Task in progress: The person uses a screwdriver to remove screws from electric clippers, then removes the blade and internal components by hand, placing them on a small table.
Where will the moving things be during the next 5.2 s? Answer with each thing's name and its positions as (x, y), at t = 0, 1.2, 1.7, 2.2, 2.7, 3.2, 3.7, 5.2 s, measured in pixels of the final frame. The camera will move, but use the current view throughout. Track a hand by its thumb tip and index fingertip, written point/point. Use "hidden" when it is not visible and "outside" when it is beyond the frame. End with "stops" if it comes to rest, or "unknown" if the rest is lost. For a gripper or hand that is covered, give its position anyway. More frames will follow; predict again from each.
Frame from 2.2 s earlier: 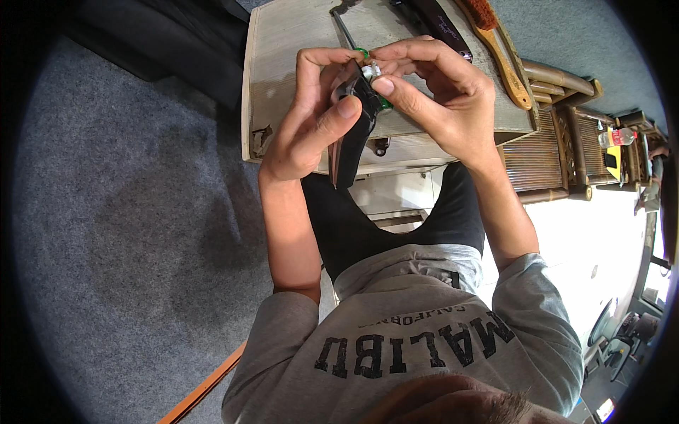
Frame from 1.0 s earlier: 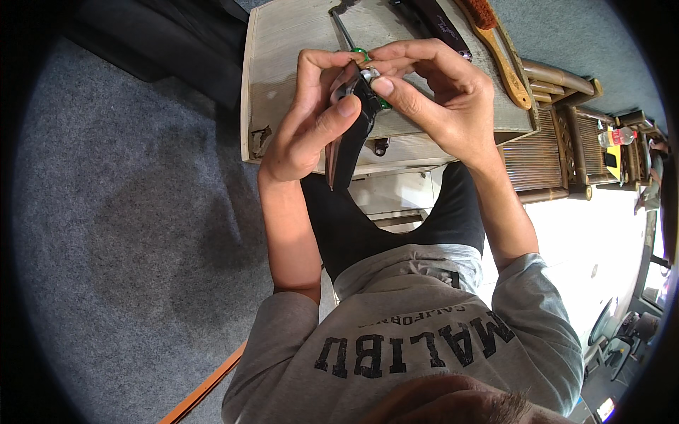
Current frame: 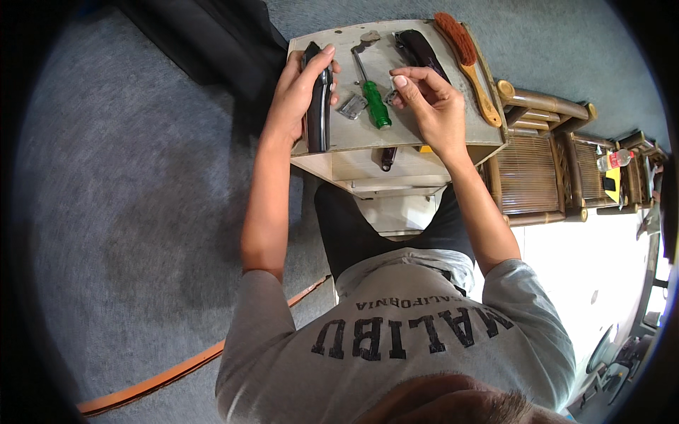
black hair clipper: (317, 99) (316, 87) (314, 93) (315, 81) stops
maroon and black hair clipper with hanging loop: (421, 53) (421, 53) (421, 53) (416, 57) (424, 50) (427, 48) (371, 88) (369, 105)
green-handled screwdriver: (370, 91) (370, 91) (370, 91) (370, 91) (370, 91) (370, 91) hidden (475, 128)
large metal clipper blade: hidden hidden hidden hidden hidden hidden (341, 27) (387, 68)
left hand: (330, 47)/(328, 59) (333, 47)/(335, 55) (336, 48)/(332, 47) (322, 39)/(313, 37) (306, 33)/(307, 35) (382, 44)/(379, 40) (352, 32)/(370, 43) (379, 63)/(402, 73)
right hand: (398, 81)/(394, 77) (395, 83)/(397, 75) (388, 66)/(390, 63) (412, 54)/(428, 37) (418, 61)/(441, 46) (422, 61)/(437, 43) (392, 75)/(390, 84) (481, 143)/(476, 123)

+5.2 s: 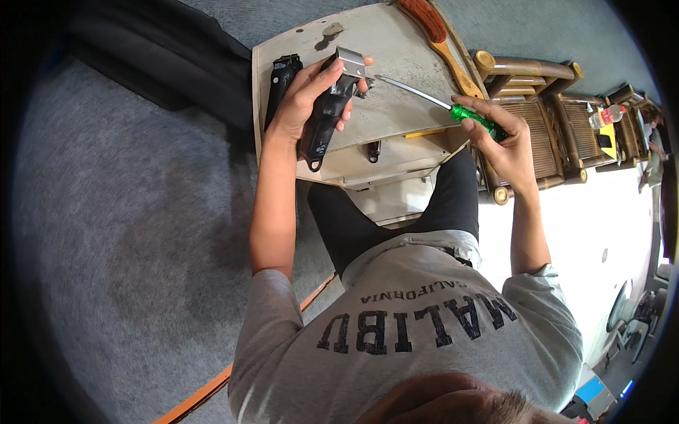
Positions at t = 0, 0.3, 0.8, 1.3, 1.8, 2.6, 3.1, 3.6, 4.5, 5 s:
maroon and black hair clipper with hanging loop: (329, 111) (328, 112) (327, 118) (334, 121) (326, 111) (309, 109) (314, 107) stops
green-handled screwdriver: (454, 110) (450, 108) (449, 106) (469, 112) (452, 104) (456, 92) (455, 90) (454, 88) (455, 92) (455, 95)
large metal clipper blade: (350, 61) (354, 67) (361, 73) (392, 81) (388, 75) (385, 73) stops
left hand: (339, 59)/(367, 64) (335, 58)/(370, 71) (346, 65)/(375, 79) (390, 82)/(397, 91) (394, 69)/(390, 87) (389, 65)/(391, 84) stops
right hand: (463, 124)/(456, 103) (459, 122)/(451, 102) (459, 120)/(452, 98) (480, 109)/(457, 103) (462, 116)/(446, 110) (465, 100)/(471, 90) (465, 103)/(473, 87) (467, 100)/(473, 84) (465, 106)/(468, 85) (462, 106)/(466, 83)

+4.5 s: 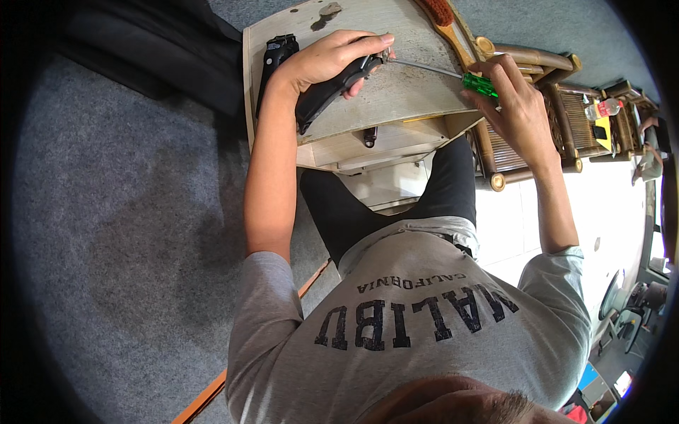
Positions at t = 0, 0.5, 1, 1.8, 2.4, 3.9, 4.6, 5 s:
left hand: (395, 41)/(389, 65) (397, 42)/(390, 65) (393, 35)/(389, 59) (394, 36)/(387, 61) (395, 38)/(387, 62) (394, 36)/(383, 62) (395, 38)/(393, 55) (392, 37)/(390, 51)
right hand: (471, 92)/(476, 71) (468, 92)/(473, 70) (467, 99)/(475, 82) (462, 99)/(469, 79) (465, 94)/(472, 82) (467, 82)/(476, 70) stops

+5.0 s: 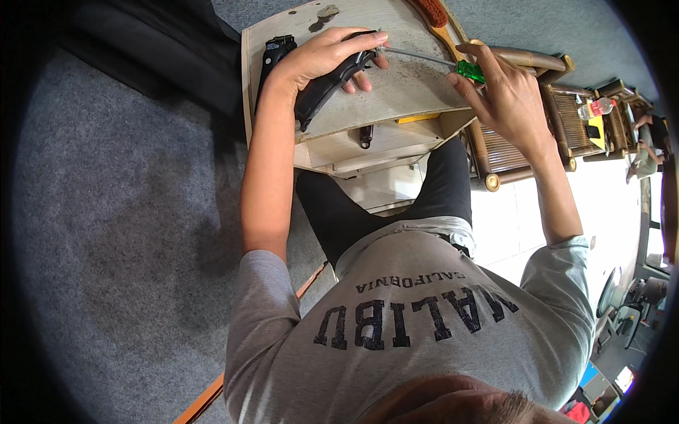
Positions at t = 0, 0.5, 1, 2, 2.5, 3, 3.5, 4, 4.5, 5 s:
maroon and black hair clipper with hanging loop: (329, 83) (330, 81) (329, 81) (328, 80) (328, 78) (327, 79) (327, 80) (327, 81) (325, 77) (317, 65)
green-handled screwdriver: (456, 67) (456, 65) (454, 68) (451, 65) (451, 62) (451, 59) (413, 37) (416, 42) (368, 105) (386, 59)
large metal clipper blade: (380, 47) (380, 43) (377, 45) (376, 44) (373, 42) (372, 40) (369, 37) (367, 35) (365, 32) (342, 13)
small silver screw: hidden hidden hidden hidden hidden hidden (376, 43) (369, 105) hidden hidden
left hand: (389, 38)/(386, 52) (388, 37)/(385, 53) (390, 39)/(376, 60) (387, 38)/(374, 58) (384, 36)/(380, 48) (380, 34)/(377, 49) (380, 35)/(376, 50) (381, 36)/(376, 52) (367, 23)/(376, 42) (341, 4)/(355, 21)
right hand: (459, 78)/(473, 65) (459, 75)/(471, 61) (457, 77)/(470, 64) (454, 75)/(464, 62) (451, 76)/(462, 62) (450, 71)/(460, 60) (384, 50)/(392, 48) (388, 57)/(397, 61) (374, 109)/(369, 98) (386, 68)/(388, 55)

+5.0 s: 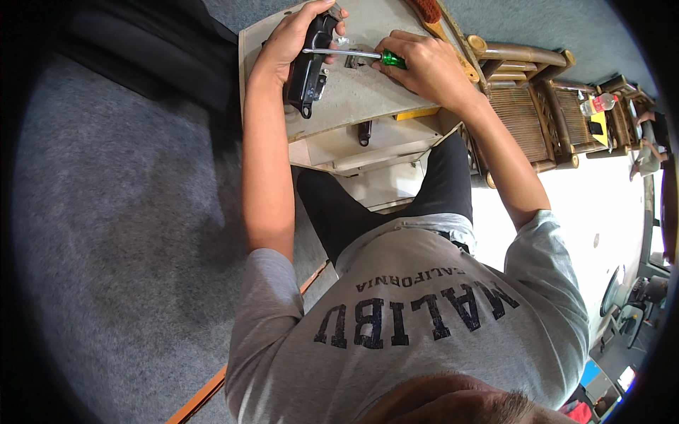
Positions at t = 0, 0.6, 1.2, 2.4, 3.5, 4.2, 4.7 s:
maroon and black hair clipper with hanging loop: (311, 64) (292, 62) (310, 88) (345, 100) (316, 97) (318, 110) (308, 115)
green-handled screwdriver: (379, 56) (380, 34) (392, 13) (381, 21) stops
large metal clipper blade: (334, 12) (298, 8) (322, 33) (354, 44) (369, 39) (363, 56) (360, 61)
small metal clipper blade: hidden hidden hidden hidden (323, 37) (333, 54) (315, 55)
left hand: (332, 3)/(348, 19) outside/(314, 10) (305, 23)/(339, 38) (343, 35)/(367, 51) (298, 33)/(342, 39) (306, 48)/(354, 64) (289, 52)/(337, 61)
right hand: (379, 65)/(382, 52) (384, 44)/(391, 37) (399, 22)/(410, 8) (355, 62)/(359, 38) (382, 43)/(383, 34) (376, 52)/(382, 47) (372, 58)/(379, 49)

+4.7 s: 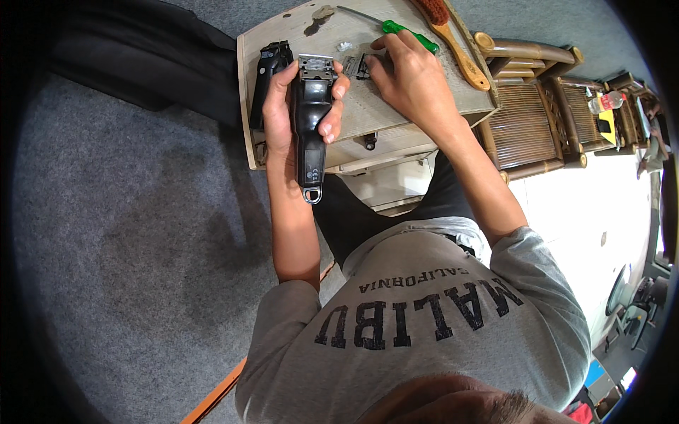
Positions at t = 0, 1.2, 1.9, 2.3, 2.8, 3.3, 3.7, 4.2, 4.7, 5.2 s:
maroon and black hair clipper with hanging loop: (311, 127) (327, 128) (348, 124) (348, 125) (347, 124) (347, 124) (345, 126) (338, 123) (334, 123) (332, 123)
small metal clipper blade: (316, 64) (336, 68) (346, 61) (351, 60) (350, 58) (350, 58) (352, 56) (373, 35) (400, 70) (404, 74)
left hand: (288, 62)/(339, 70) (306, 64)/(357, 72) (326, 64)/(348, 64) (332, 68)/(353, 67) (327, 67)/(351, 68) (329, 69)/(353, 71) (331, 70)/(352, 73) (316, 67)/(346, 72) (306, 65)/(348, 68) (302, 68)/(344, 66)
right hand: (377, 63)/(384, 53) (376, 53)/(375, 45) (348, 76)/(356, 64) (354, 73)/(360, 69) (353, 73)/(356, 68) (355, 70)/(360, 63) (360, 62)/(366, 58) (386, 37)/(389, 35) (408, 78)/(411, 69) (411, 92)/(410, 79)

